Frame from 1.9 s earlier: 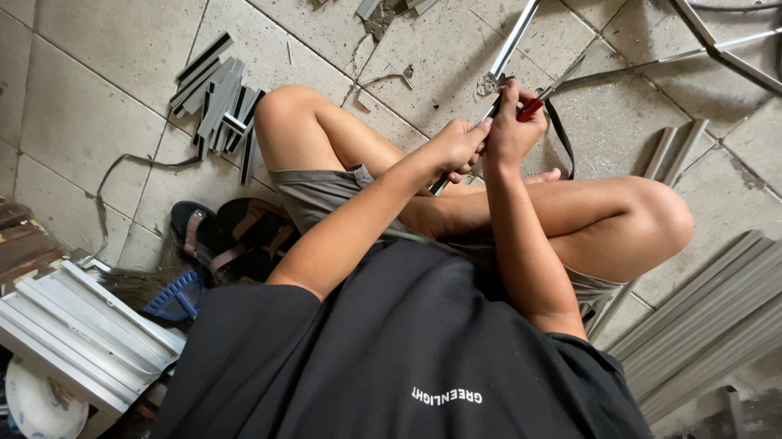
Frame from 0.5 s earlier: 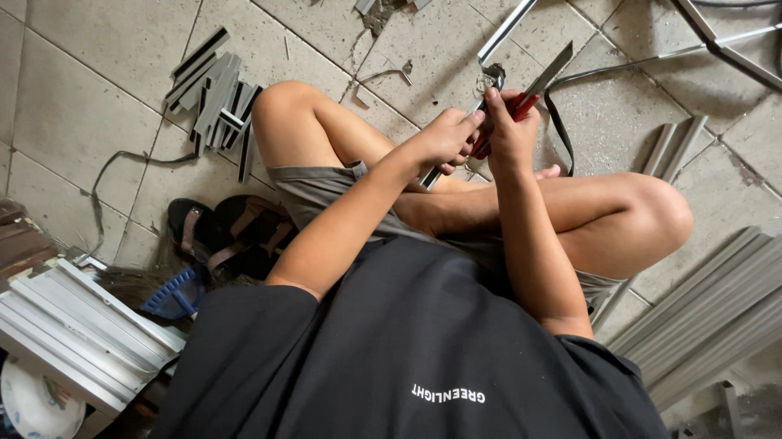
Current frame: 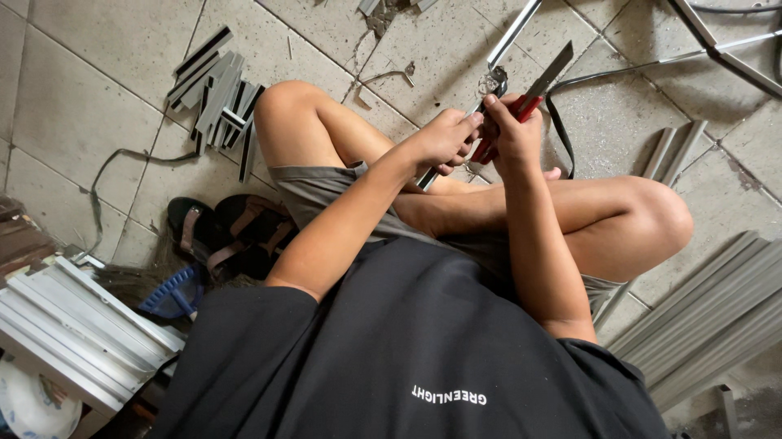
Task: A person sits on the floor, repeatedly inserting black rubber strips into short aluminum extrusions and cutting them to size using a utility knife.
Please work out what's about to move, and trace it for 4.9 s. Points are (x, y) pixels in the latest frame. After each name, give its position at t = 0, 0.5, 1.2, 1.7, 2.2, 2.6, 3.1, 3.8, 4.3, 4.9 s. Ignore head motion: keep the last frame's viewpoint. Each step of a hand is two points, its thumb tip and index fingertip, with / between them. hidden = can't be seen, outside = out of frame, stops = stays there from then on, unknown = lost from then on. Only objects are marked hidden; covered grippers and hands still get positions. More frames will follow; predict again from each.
red utility knife: (528, 104) (532, 104) (533, 103) (517, 121) (475, 136) (468, 144) (467, 132) (489, 133) (534, 129) (567, 143)
short aluminum extrusion: (455, 146) (459, 144) (458, 146) (456, 123) (442, 131) (438, 142) (363, 140) hidden hidden hidden
short aluminum extrusion: (514, 32) (514, 32) (514, 32) (514, 32) (514, 32) (514, 32) (514, 32) outside outside (472, 181)
short aluminum extrusion: hidden hidden hidden (577, 9) (577, 9) (577, 9) (577, 9) outside (682, 42) (574, 117)
black rubber strip threaded with extrusions: (712, 50) (711, 52) (714, 51) (734, 44) (744, 33) (715, 41) (681, 43) (682, 47) (781, 96) (753, 88)
left hand: (480, 110)/(477, 136) (481, 109)/(479, 135) (483, 109)/(481, 135) (458, 117)/(456, 140) (448, 125)/(437, 150) (446, 133)/(436, 161) (371, 129)/(392, 135) outside (497, 43)/(497, 31) (511, 141)/(512, 150)
right hand: (487, 96)/(494, 109) (494, 93)/(495, 100) (490, 95)/(493, 101) (472, 108)/(472, 118) (464, 135)/(475, 159) (459, 147)/(472, 157) (458, 119)/(459, 145) (469, 134)/(482, 153) (518, 109)/(508, 118) (538, 124)/(529, 134)

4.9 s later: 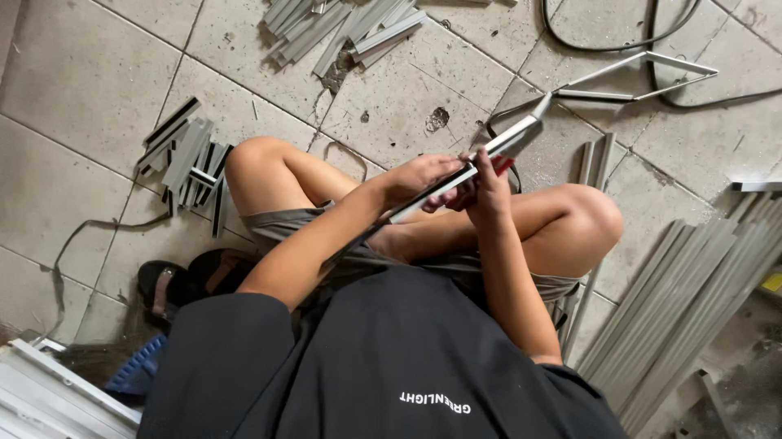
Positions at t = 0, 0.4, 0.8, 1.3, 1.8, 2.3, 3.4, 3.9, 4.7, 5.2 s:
red utility knife: (507, 159) (515, 164) (521, 157) (505, 164) (506, 163) (497, 182) (490, 172) (490, 173) (488, 175) (465, 195)
short aluminum extrusion: (431, 194) (444, 199) (443, 203) (442, 195) (437, 207) (425, 213) (419, 203) (418, 203) (415, 196) (445, 169)
short aluminum extrusion: (508, 137) (522, 136) (532, 130) (533, 145) (525, 140) (479, 143) (479, 143) (479, 143) (479, 143) (519, 131)
black rubber strip threaded with extrusions: (633, 98) (641, 102) (639, 103) (605, 103) (564, 88) (554, 102) (545, 99) (545, 99) (544, 101) (602, 106)
left hand: (460, 161)/(462, 169) (464, 176)/(470, 185) (462, 192)/(463, 195) (462, 171)/(467, 182) (455, 189)/(462, 201) (448, 194)/(455, 202) (447, 182)/(443, 208) (447, 181)/(442, 210) (440, 184)/(430, 213) (439, 179)/(442, 195)
right hand: (480, 146)/(475, 156) (486, 152)/(483, 171) (496, 144)/(494, 164) (481, 163)/(474, 169) (478, 147)/(477, 153) (459, 171)/(461, 173) (458, 154)/(457, 161) (455, 153)/(454, 161) (460, 155)/(474, 167) (470, 196)/(459, 213)

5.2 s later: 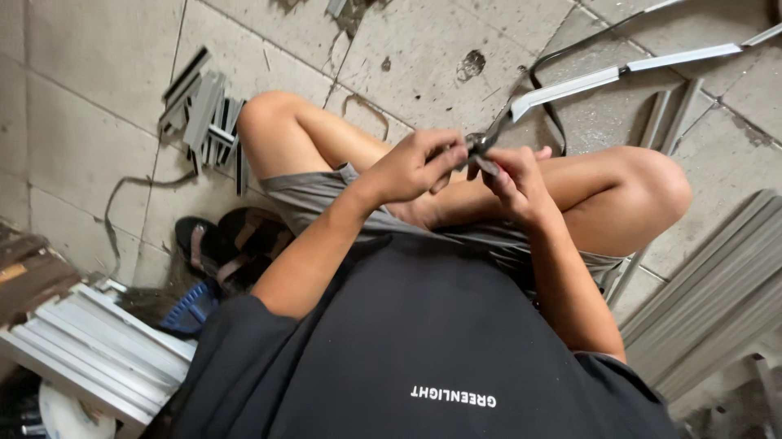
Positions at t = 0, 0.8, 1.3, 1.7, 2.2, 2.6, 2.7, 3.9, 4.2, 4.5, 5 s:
red utility knife: (491, 168) (506, 133) (572, 102) (589, 117) (573, 119) (580, 134) (584, 136) (587, 111) (571, 132) (583, 133) (572, 143)
short aluminum extrusion: (455, 156) (511, 241) (210, 68) hidden hidden hidden hidden hidden hidden hidden hidden
short aluminum extrusion: (566, 88) (569, 102) (498, 88) (461, 83) (540, 67) (527, 136) (516, 147) (503, 157) (491, 171) (498, 155) (486, 165)
black rubber strip threaded with extrusions: (684, 57) (713, 62) outside (759, 51) outside outside (780, 87) (724, 98) (714, 100) (714, 94) (720, 97)
left hand: (460, 151)/(462, 169) (508, 254)/(519, 250) (232, 70)/(204, 47) (517, 122)/(524, 96) (527, 86)/(526, 88) (529, 159)/(526, 175) (528, 161)/(524, 180) (499, 169)/(499, 187) (502, 148)/(509, 171) (482, 168)/(492, 165) (468, 191)/(459, 191)
right hand: (495, 173)/(483, 187) (510, 122)/(497, 144) (606, 86)/(542, 108) (650, 107)/(581, 97) (561, 100)/(529, 129) (549, 121)/(538, 125) (549, 122)/(540, 128) (571, 96)/(538, 100) (526, 127)/(519, 122) (542, 121)/(537, 119) (522, 130)/(522, 141)

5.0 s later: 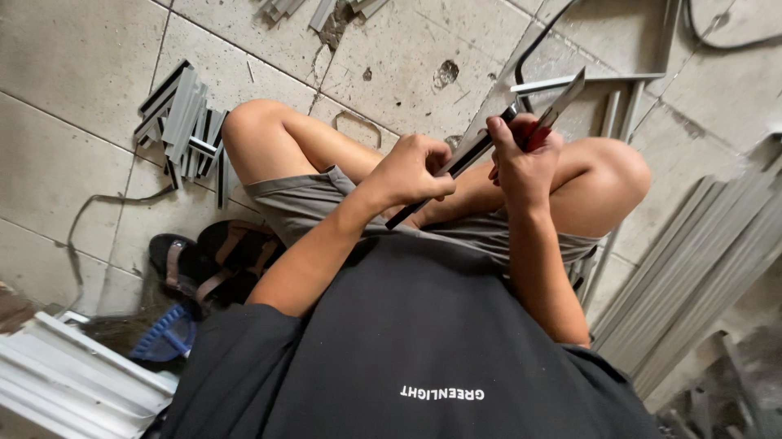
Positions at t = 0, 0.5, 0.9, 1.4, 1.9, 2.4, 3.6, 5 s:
red utility knife: (541, 128) (535, 133) (529, 127) (533, 127) (517, 133) (533, 160) (455, 189) (474, 171)
short aluminum extrusion: (464, 159) (463, 169) (464, 170) (468, 171) (460, 180) (479, 173) (442, 167) (440, 134)
black rubber strip threaded with extrusions: (660, 76) (590, 80) (593, 77) (563, 78) (510, 92) (564, 77) (633, 79) (594, 82)
left hand: (451, 178)/(443, 179) (450, 196)/(434, 181) (448, 204)/(438, 185) (456, 207)/(455, 190) (462, 217)/(465, 193) (458, 210)/(462, 192) (431, 209)/(430, 198) (435, 181)/(435, 154)
right hand: (497, 119)/(497, 131) (489, 120)/(507, 151) (482, 120)/(502, 149) (488, 118)/(507, 148) (474, 129)/(495, 147) (503, 151)/(503, 160) (433, 204)/(435, 193) (435, 183)/(443, 157)

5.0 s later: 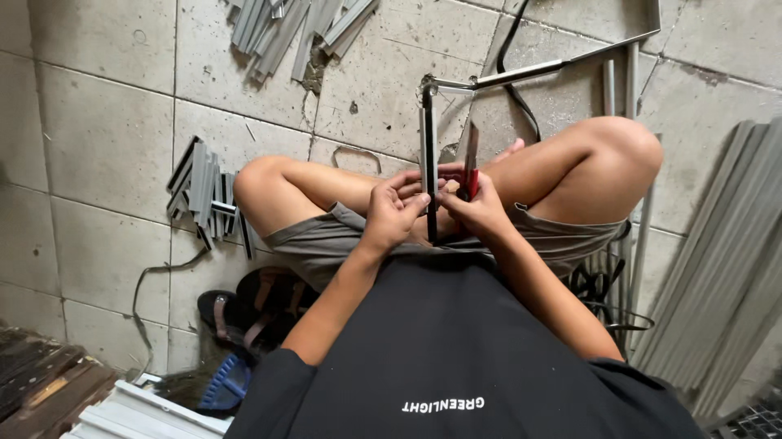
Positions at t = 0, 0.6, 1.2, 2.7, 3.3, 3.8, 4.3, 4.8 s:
red utility knife: (470, 177) (452, 180) (464, 182) (487, 162) (493, 123) (509, 108) (508, 106) (501, 123)
short aluminum extrusion: (429, 149) (431, 164) (430, 165) (431, 169) (450, 170) (464, 156) (465, 162) (461, 173)
black rubber strip threaded with extrusions: (569, 62) (566, 63) (526, 73) (566, 65) stops
left hand: (434, 195)/(428, 169) (431, 203)/(429, 179) (434, 201)/(430, 176) (424, 207)/(426, 181) (440, 175)/(453, 203) (451, 178)/(459, 206) (454, 183)/(458, 213) (451, 185)/(458, 215)
right hand: (434, 197)/(437, 170) (422, 205)/(430, 175) (436, 207)/(438, 185) (460, 164)/(450, 157) (461, 127)/(459, 128) (477, 107)/(476, 110) (477, 101)/(478, 109) (461, 117)/(464, 135)

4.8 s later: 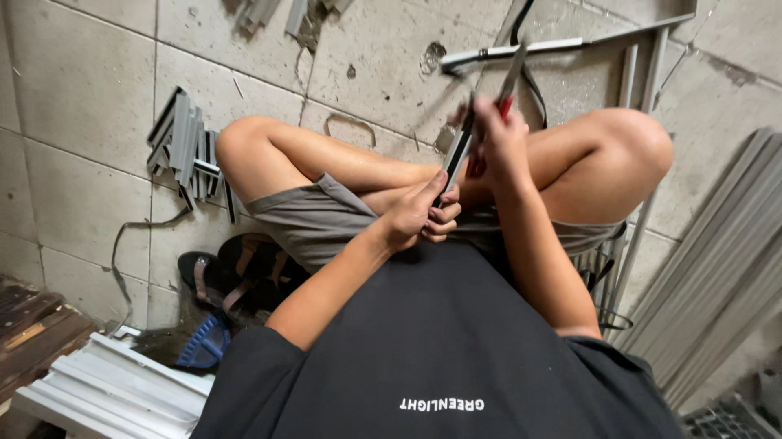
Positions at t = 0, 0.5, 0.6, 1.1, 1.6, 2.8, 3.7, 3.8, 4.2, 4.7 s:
red utility knife: (505, 105) (504, 125) (501, 127) (494, 124) (495, 125) (497, 125) (493, 130) (487, 137) (484, 135) (455, 157)
short aluminum extrusion: (456, 155) (437, 173) (436, 175) (432, 167) (437, 164) (438, 163) (432, 152) (426, 150) (423, 142) (424, 153)
left hand: (443, 167)/(447, 199) (437, 162)/(452, 193) (436, 162)/(453, 193) (425, 159)/(442, 190) (430, 157)/(447, 187) (433, 155)/(448, 187) (428, 154)/(435, 171) (429, 145)/(435, 150) (423, 139)/(431, 151) (424, 150)/(431, 163)
right hand: (463, 94)/(464, 114) (470, 121)/(467, 125) (466, 124)/(465, 127) (457, 122)/(456, 122) (459, 120)/(458, 125) (464, 122)/(462, 125) (456, 131)/(455, 132) (446, 132)/(448, 131) (441, 136)/(444, 138) (442, 164)/(462, 165)

